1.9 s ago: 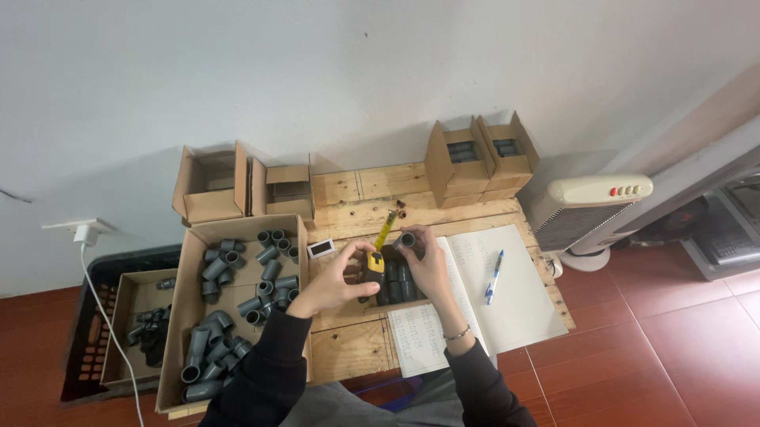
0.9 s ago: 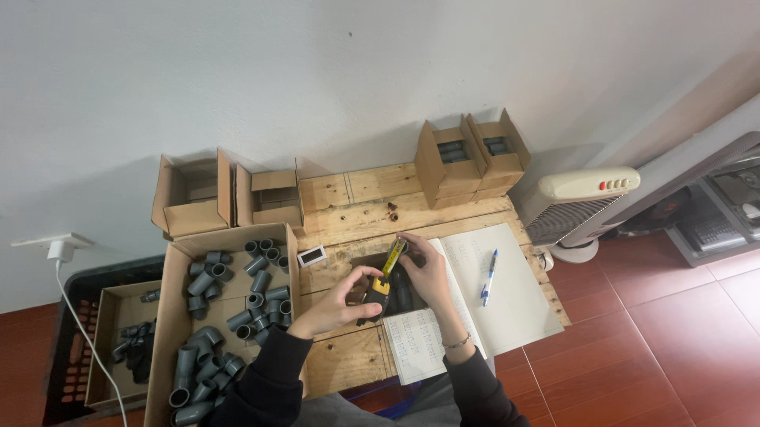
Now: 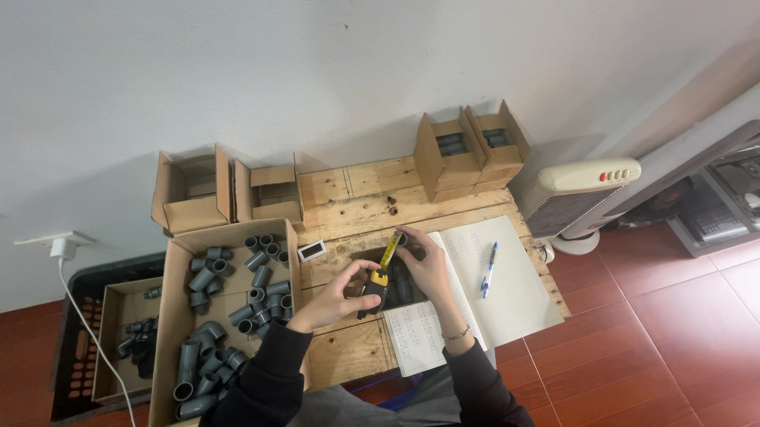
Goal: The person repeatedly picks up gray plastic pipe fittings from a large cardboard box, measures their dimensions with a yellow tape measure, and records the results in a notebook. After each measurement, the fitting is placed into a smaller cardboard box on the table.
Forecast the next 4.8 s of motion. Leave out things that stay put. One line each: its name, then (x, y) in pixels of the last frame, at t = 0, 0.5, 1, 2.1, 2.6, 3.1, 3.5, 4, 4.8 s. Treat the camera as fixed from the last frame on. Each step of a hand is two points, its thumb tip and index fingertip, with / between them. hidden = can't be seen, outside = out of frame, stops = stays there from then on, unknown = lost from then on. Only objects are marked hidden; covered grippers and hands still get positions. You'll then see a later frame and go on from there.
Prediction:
right hand: (392, 249)/(396, 225) (393, 249)/(396, 226) (400, 239)/(399, 229) (401, 238)/(400, 228) (409, 233)/(406, 227) (413, 232)/(406, 230) (411, 230)/(405, 231) stops

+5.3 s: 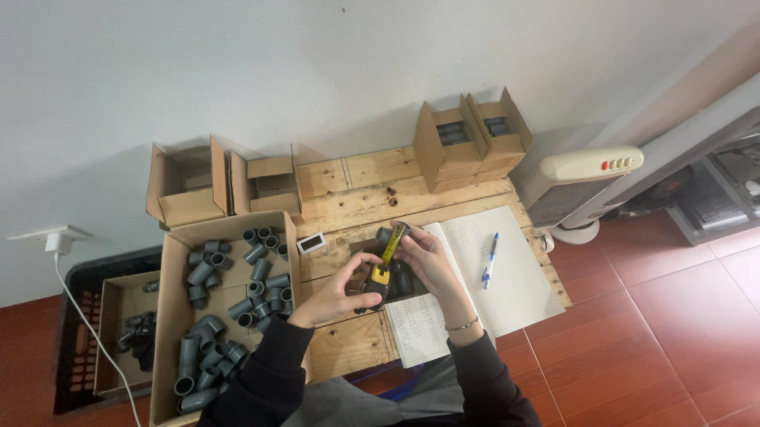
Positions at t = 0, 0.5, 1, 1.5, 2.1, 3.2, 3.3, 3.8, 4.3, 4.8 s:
right hand: (399, 236)/(392, 223) (405, 232)/(396, 224) (404, 233)/(395, 223) (407, 233)/(399, 225) (402, 237)/(402, 223) (399, 240)/(400, 223) (399, 241)/(401, 223) (422, 228)/(413, 223) (427, 226)/(404, 222) (428, 227)/(403, 221)

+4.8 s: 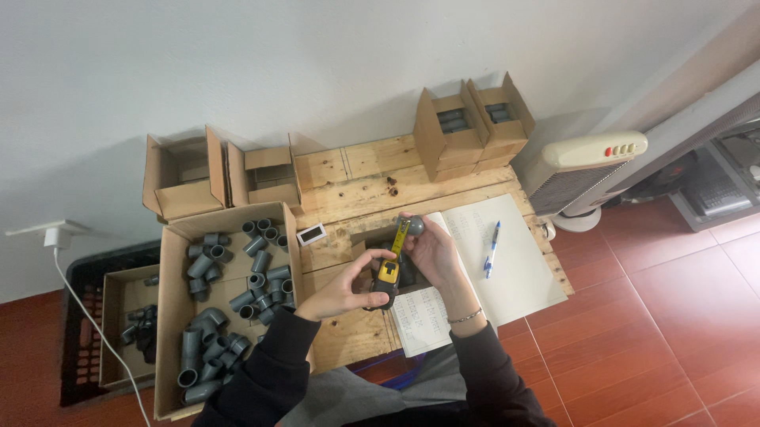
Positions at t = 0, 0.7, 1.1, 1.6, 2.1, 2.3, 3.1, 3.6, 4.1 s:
yellow and black tape measure: (386, 279) (381, 271) (387, 276) (386, 276) (372, 267) (328, 243) hidden hidden hidden
gray plastic elbow fitting: (413, 225) (407, 223) (395, 219) (396, 219) (405, 226) (420, 229) (420, 251) (419, 260) (418, 267)
left hand: (391, 299)/(393, 255) (388, 289)/(388, 245) (389, 294)/(390, 251) (389, 295)/(389, 252) (376, 284)/(383, 245) (340, 245)/(338, 223) (359, 309)/(341, 225) (364, 310)/(360, 228) (365, 306)/(361, 229)
right hand: (428, 217)/(402, 211) (423, 218)/(407, 212) (408, 224)/(400, 210) (408, 225)/(402, 211) (422, 218)/(405, 216) (441, 214)/(419, 216) (414, 255)/(414, 242) (419, 255)/(422, 260) (482, 227)/(490, 224)

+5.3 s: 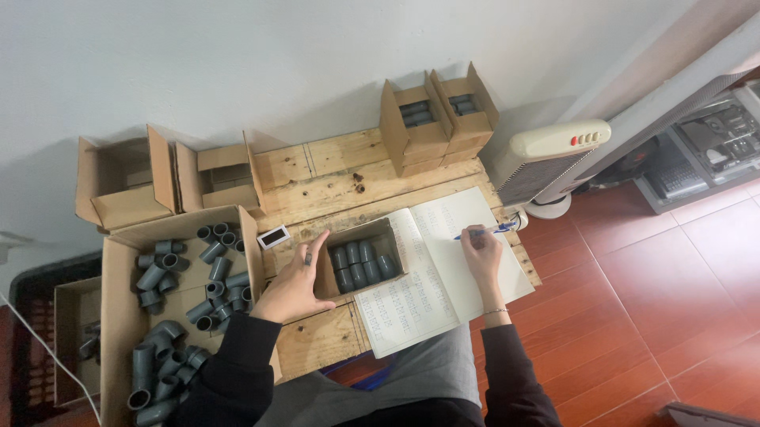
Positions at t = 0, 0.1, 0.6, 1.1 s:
blue and white pen: (487, 231) (486, 231) (478, 240) (458, 244)
right hand: (464, 230)/(463, 233) (463, 231)/(463, 233) (470, 230)/(470, 218) (479, 235)/(463, 227)

